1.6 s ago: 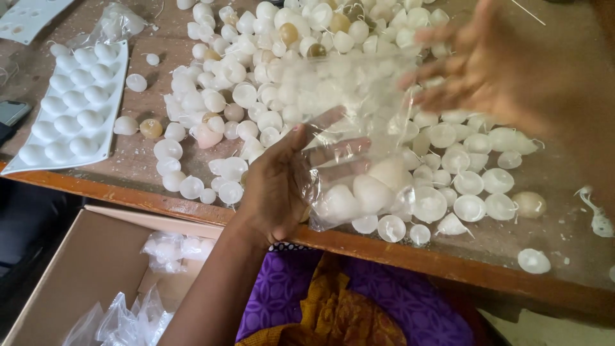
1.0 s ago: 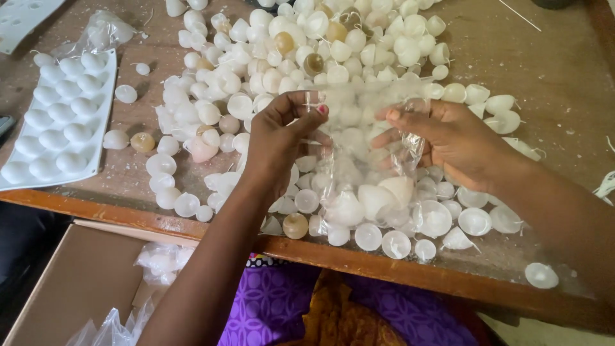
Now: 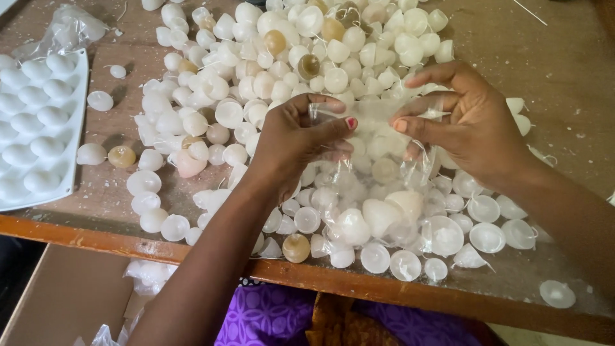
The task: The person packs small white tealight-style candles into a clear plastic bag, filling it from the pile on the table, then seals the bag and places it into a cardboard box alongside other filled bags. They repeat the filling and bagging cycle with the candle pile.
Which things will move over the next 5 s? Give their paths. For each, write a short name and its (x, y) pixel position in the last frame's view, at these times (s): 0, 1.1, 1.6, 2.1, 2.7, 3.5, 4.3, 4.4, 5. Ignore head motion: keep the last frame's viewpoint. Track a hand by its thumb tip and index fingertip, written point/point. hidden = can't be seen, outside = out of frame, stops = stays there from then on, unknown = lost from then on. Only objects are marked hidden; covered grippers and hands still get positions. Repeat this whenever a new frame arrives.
clear zip bag of white candles: (375, 178) (364, 191) (377, 193) (378, 175) (376, 186) (317, 204) outside (51, 328) (113, 272)
left hand: (348, 126)/(338, 108) (341, 153)/(343, 146) (339, 160)/(349, 164) (347, 143)/(346, 137) (355, 173)/(367, 143) (317, 172)/(327, 148) (68, 295)/(89, 256) (72, 297)/(90, 274) (145, 271)/(144, 285)
right hand: (406, 121)/(405, 89) (415, 149)/(400, 152) (403, 164)/(393, 113) (415, 143)/(410, 108) (408, 159)/(402, 151) (372, 198)/(360, 167) (106, 327)/(124, 283) (113, 313)/(124, 284) (164, 298)/(172, 271)

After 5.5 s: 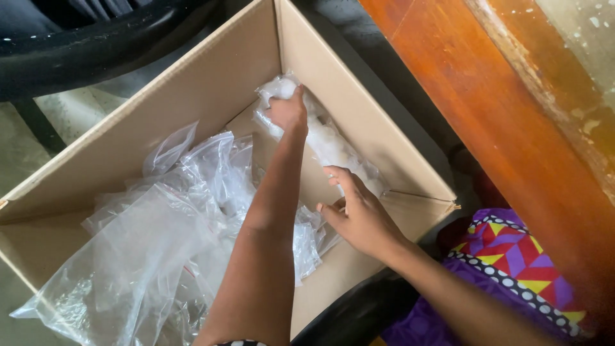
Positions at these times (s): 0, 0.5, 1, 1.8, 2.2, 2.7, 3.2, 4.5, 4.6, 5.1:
clear zip bag of white candles: (281, 99) (282, 105) (292, 139) stops
clear zip bag with red seal line: hidden hidden hidden hidden (413, 273) hidden outside outside outside outside
left hand: (303, 88)/(276, 97) (315, 118)/(305, 99) (338, 161)/(329, 143) (295, 231)/(295, 222) (456, 216)/(440, 202) unknown
right hand: (321, 208)/(327, 169) (327, 212)/(333, 170) (384, 220)/(393, 185) (389, 245)/(385, 219) (443, 279)/(442, 208) outside unknown

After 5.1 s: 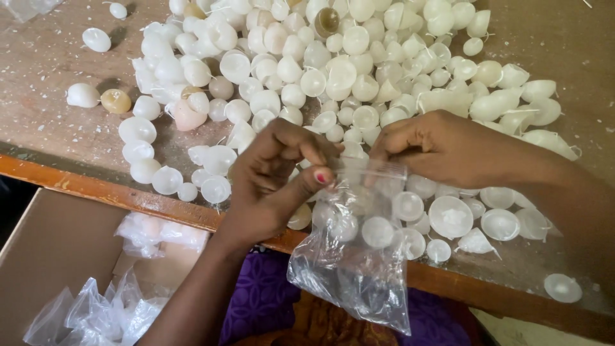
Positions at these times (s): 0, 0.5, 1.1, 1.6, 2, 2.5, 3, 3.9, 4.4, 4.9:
clear zip bag with red seal line: (354, 242) (325, 216) (367, 197) (379, 195) (363, 204) (335, 219) (229, 167) (236, 191) (240, 187) (236, 184)
left hand: (336, 176)/(328, 164) (354, 111)/(362, 100) (361, 91)/(365, 115) (372, 86)/(376, 112) (368, 92)/(370, 117) (362, 104)/(364, 130) (202, 41)/(231, 75) (224, 79)/(238, 97) (220, 78)/(237, 97) (223, 79)/(241, 102)
right hand: (384, 173)/(372, 176) (393, 155)/(379, 161) (420, 88)/(401, 88) outside outside outside (415, 69)/(427, 58) (293, 21)/(318, 22) (356, 38)/(372, 13) (282, 13)/outside

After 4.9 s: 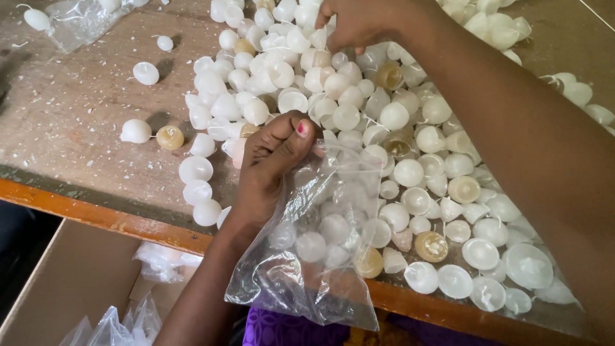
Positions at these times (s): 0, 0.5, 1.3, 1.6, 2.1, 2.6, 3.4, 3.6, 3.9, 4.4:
clear zip bag with red seal line: (312, 235) (310, 235) (302, 233) (297, 224) (349, 267) (324, 212) (246, 173) (220, 168) (235, 163) (301, 191)
small white dome candle: hidden (361, 46) (316, 203) (305, 204) (314, 278) (295, 255) (253, 221) (239, 217) (250, 211) (274, 230)
small white dome candle: hidden hidden (351, 108) (302, 179) (352, 283) (330, 252) (286, 208) (274, 201) (281, 194) (297, 212)
small white cone-shaped candle: hidden hidden hidden hidden hidden hidden hidden hidden (360, 165) (327, 78)
left hand: (303, 126)/(315, 148) (309, 134)/(312, 149) (303, 146)/(301, 161) (276, 130)/(279, 142) (261, 205)/(275, 200) (252, 150)/(261, 162) (120, 123)/(158, 140) (78, 130)/(129, 153) (89, 127)/(146, 143) (257, 133)/(269, 148)
right hand: (334, 47)/(323, 26) (357, 47)/(367, 33) (339, 114)/(326, 85) (344, 150)/(310, 131) (392, 198)/(383, 171) (401, 128)/(391, 120) (355, 193)/(353, 180) (357, 213)/(322, 192) (379, 175)/(352, 152) (356, 70)/(331, 72)

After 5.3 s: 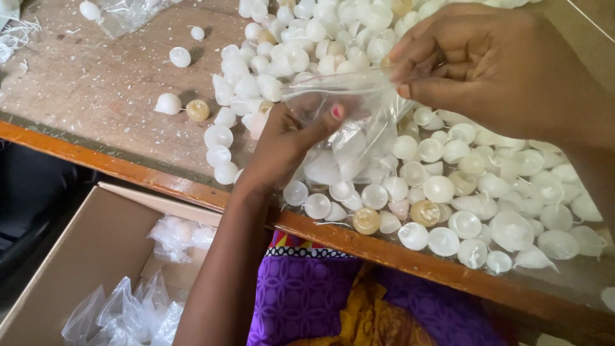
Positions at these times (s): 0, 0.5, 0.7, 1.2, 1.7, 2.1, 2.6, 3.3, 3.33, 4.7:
clear zip bag with red seal line: (348, 130) (428, 187) (422, 178) (432, 175) (428, 157) (435, 160) (435, 166) stops
small white dome candle: (321, 167) (392, 225) (391, 217) (402, 217) (399, 192) (404, 195) (408, 202) (405, 203) stops
small white dome candle: (388, 204) (428, 227) (427, 217) (436, 214) (429, 196) (434, 197) stops
small white cone-shaped candle: (350, 146) (430, 194) (426, 186) (435, 184) (426, 163) (423, 164) (422, 167) stops
left hand: (343, 122)/(349, 101) (378, 131)/(416, 138) (404, 147)/(399, 136) (445, 107)/(417, 101) (457, 120)/(450, 113) (456, 124)/(452, 116) (438, 145)/(429, 129) (476, 110)/(464, 111) (476, 111)/(463, 112) (473, 112)/(448, 111)
right hand: (409, 88)/(406, 74) (479, 135)/(463, 118) (481, 130)/(469, 117) (478, 131)/(472, 111) (495, 114)/(488, 97) (495, 115)/(492, 115) (488, 122)/(482, 123) (496, 115)/(493, 116) stops

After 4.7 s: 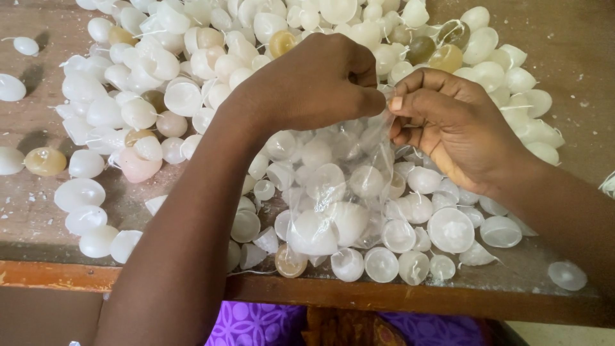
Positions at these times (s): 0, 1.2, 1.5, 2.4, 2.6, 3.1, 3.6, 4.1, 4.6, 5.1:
clear zip bag with red seal line: (338, 178) (340, 179) (340, 179) (344, 178) (346, 176) (349, 173) (354, 165) (354, 160) (354, 154) (352, 148)
small white dome candle: (313, 234) (312, 233) (314, 233) (316, 231) (316, 230) (317, 229) (318, 221) (319, 211) (317, 205) (314, 200)
small white dome candle: (348, 223) (349, 224) (349, 224) (351, 224) (351, 224) (351, 222) (350, 216) (350, 209) (349, 204) (347, 200)
small white cone-shaped candle: (327, 185) (328, 186) (328, 185) (331, 185) (330, 184) (331, 183) (333, 177) (335, 169) (336, 164) (335, 161)
left hand: (372, 106)/(347, 105) (367, 109)/(352, 103) (361, 109)/(345, 105) (358, 110)/(349, 112) (347, 104)/(331, 115) (341, 102)/(326, 114) (334, 95)/(323, 104) (325, 87)/(316, 98) (307, 82)/(302, 95) (295, 75)/(292, 86)
right hand: (402, 103)/(399, 104) (394, 109)/(394, 108) (394, 107)/(394, 106) (389, 113)/(386, 113) (392, 110)/(391, 108) (393, 108)/(393, 108) (399, 102)/(399, 99) (403, 97)/(406, 95) (404, 96)/(409, 92) (403, 93)/(408, 90)

